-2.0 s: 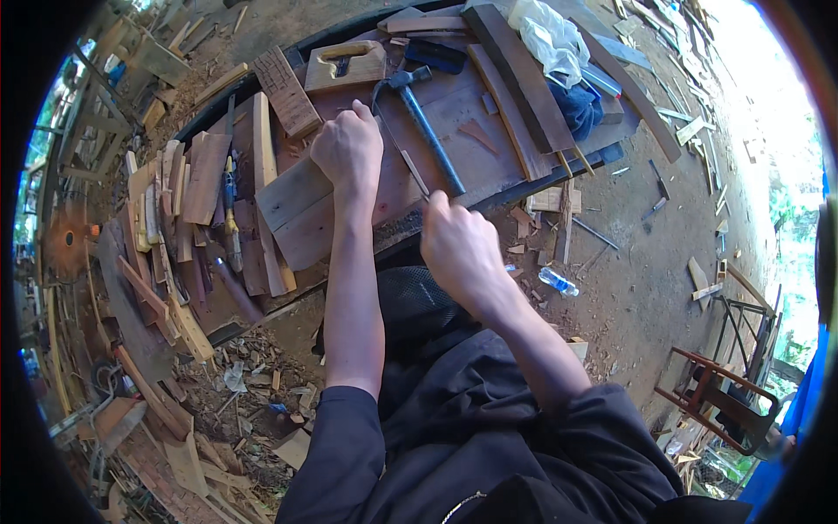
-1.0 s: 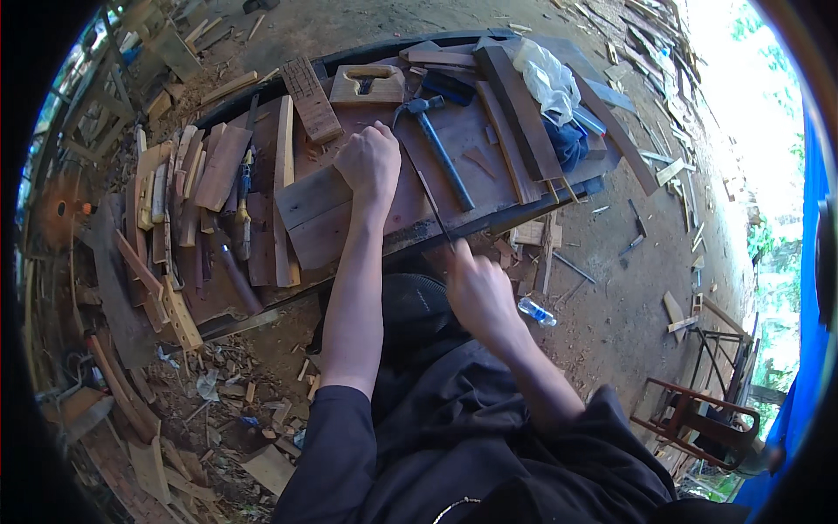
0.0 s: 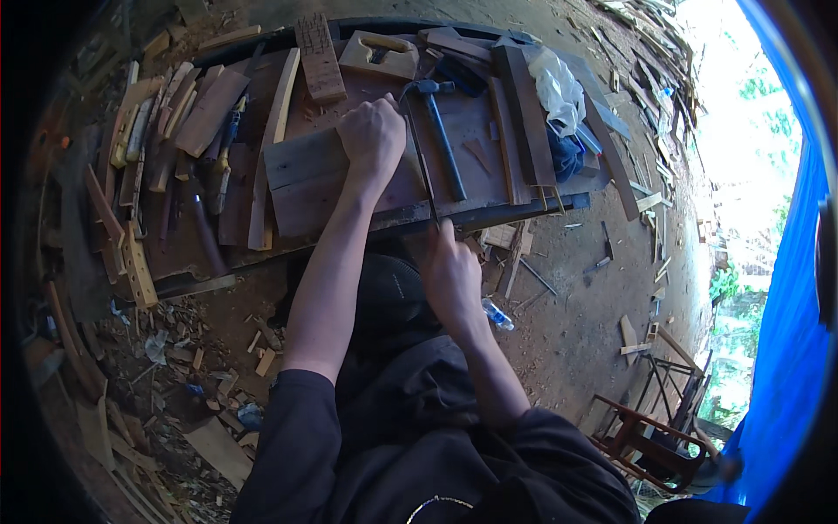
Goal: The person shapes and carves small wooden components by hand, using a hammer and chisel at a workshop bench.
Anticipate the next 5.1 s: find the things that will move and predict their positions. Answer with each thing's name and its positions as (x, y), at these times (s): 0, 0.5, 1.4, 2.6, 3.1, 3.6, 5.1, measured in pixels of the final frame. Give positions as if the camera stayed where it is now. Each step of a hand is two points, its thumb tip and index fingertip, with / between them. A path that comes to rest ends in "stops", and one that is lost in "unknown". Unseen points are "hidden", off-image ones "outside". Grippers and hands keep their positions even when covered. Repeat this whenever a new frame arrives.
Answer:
wide wooden board workpiece: (334, 177) (326, 184) (318, 184) (391, 147) (384, 151) (387, 157) (393, 181)
narrow hand saw with wrapped handle: (429, 194) (467, 184) (440, 200) (452, 171) (449, 185) (458, 175) (446, 190)
left hand: (389, 95)/(379, 120) (385, 97)/(368, 122) (386, 97)/(370, 123) (437, 143)/(434, 122) (439, 142)/(426, 122) (437, 144)/(428, 124) (434, 162)/(424, 140)
right hand: (431, 241)/(441, 245) (456, 241)/(459, 224) (452, 276)/(456, 232) (435, 220)/(439, 214) (436, 234)/(442, 224) (436, 229)/(444, 223) (426, 230)/(434, 223)

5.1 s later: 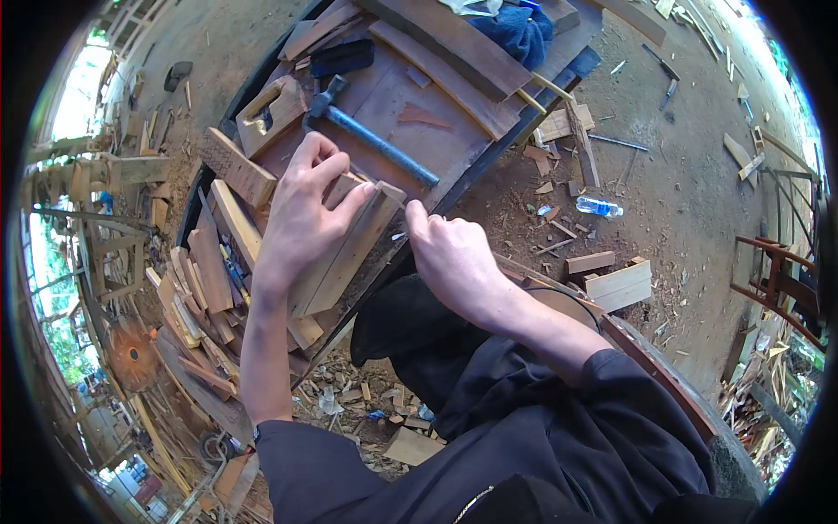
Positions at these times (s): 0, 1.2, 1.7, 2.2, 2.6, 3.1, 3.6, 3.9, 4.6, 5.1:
wide wooden board workpiece: (337, 249) (331, 248) (336, 236) (337, 234) (338, 237) (313, 276) stops
narrow hand saw with wrapped handle: (398, 203) (410, 216) stops
pointed bamboo stick: (551, 86) (551, 86) (564, 85) (625, 76) (589, 81) (433, 207) (388, 301) (399, 309) (360, 315) (370, 323)
pointed bamboo stick: (532, 101) (532, 101) (532, 101) (532, 101) (532, 101) (532, 101) (532, 101) (532, 101) (533, 106) (505, 174)
thick dark wooden beam: (452, 37) (452, 37) (452, 37) (452, 37) (452, 37) (452, 37) (452, 37) (452, 37) (452, 37) (418, 81)
thin reddish wooden plank: (443, 79) (443, 79) (443, 79) (443, 79) (443, 79) (443, 79) (443, 79) (443, 79) (443, 79) (406, 113)
left hand: (366, 186)/(338, 177) (342, 286)/(295, 276) (343, 273)/(307, 262) (341, 271)/(304, 263) (341, 274)/(303, 267) (369, 313)/(315, 265) (349, 280)/(355, 250) (359, 283)/(379, 264) (325, 306)/(347, 286) (343, 312)/(353, 298)
right hand: (425, 236)/(427, 224) (533, 162)/(537, 153) (578, 87)/(573, 90) (675, 112)/(657, 116) (671, 132)/(642, 132) (555, 210)/(537, 195) (484, 297)/(484, 271) (470, 308)/(471, 283) (537, 112)/(535, 97) (527, 187)/(507, 182)

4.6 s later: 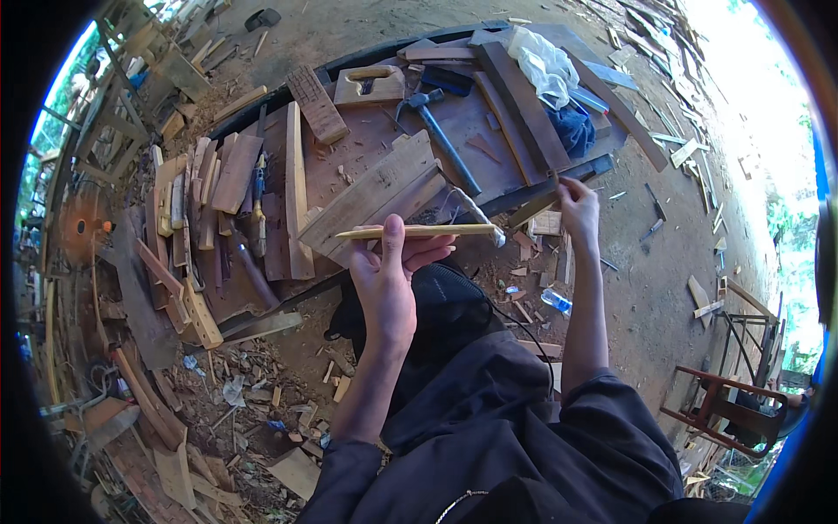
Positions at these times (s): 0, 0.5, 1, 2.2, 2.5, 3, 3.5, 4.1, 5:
pointed bamboo stick: (416, 232) (420, 243) (426, 240) (431, 247) (426, 249) (423, 247) (421, 249) (402, 252) (552, 121)
pointed bamboo stick: (555, 181) (531, 206) (522, 189) (465, 233) (459, 235) (447, 248) (439, 248) (422, 254) (554, 121)
thick dark wooden beam: (526, 105) (512, 117) (505, 105) (517, 114) stops
thin reddish wooden plank: (508, 127) (489, 134) (491, 142) (491, 135) stops
left hand: (390, 214)/(400, 219) (396, 230)/(400, 230) (398, 235)/(403, 222) (409, 235)/(405, 207) (406, 238)/(403, 205) (405, 237)/(406, 205) (401, 236)/(405, 220) (394, 231)/(390, 231) (402, 186)/(380, 161)
right hand: (556, 186)/(558, 177) (541, 223)/(526, 217) (537, 204)/(518, 197) (521, 267)/(515, 253) (518, 271)/(516, 257) (505, 282)/(510, 268) (498, 281)/(505, 269) (464, 279)/(464, 275) (558, 148)/(559, 142)

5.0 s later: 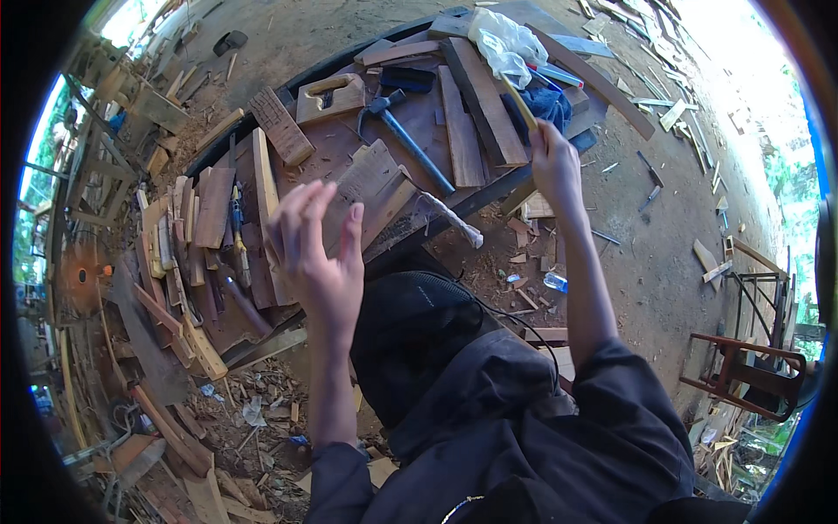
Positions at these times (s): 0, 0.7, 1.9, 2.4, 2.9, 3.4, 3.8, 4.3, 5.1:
wide wooden board workpiece: (363, 199) (348, 207) (339, 214) (340, 211) (336, 213) (335, 209) (340, 210) (343, 212) (330, 211)
narrow hand saw with wrapped handle: (436, 204) (409, 185) (422, 215) (397, 179) (423, 221) (392, 175) (416, 210) (418, 214) (385, 169)
left hand: (357, 206)/(330, 185) (380, 169)/(342, 174) (366, 147)/(334, 179) (374, 154)/(338, 186) (367, 150)/(335, 184) (367, 151)/(333, 184) (372, 156)/(336, 189) (371, 156)/(335, 191) (320, 139)/(311, 176)
right hand: (528, 131)/(529, 125) (421, 210)/(425, 202) (443, 243)/(453, 243) (412, 208)/(415, 205) (450, 266)/(453, 262) (407, 209)/(410, 206) (436, 247)/(439, 243) (441, 255)/(445, 249) (412, 203)/(415, 201)

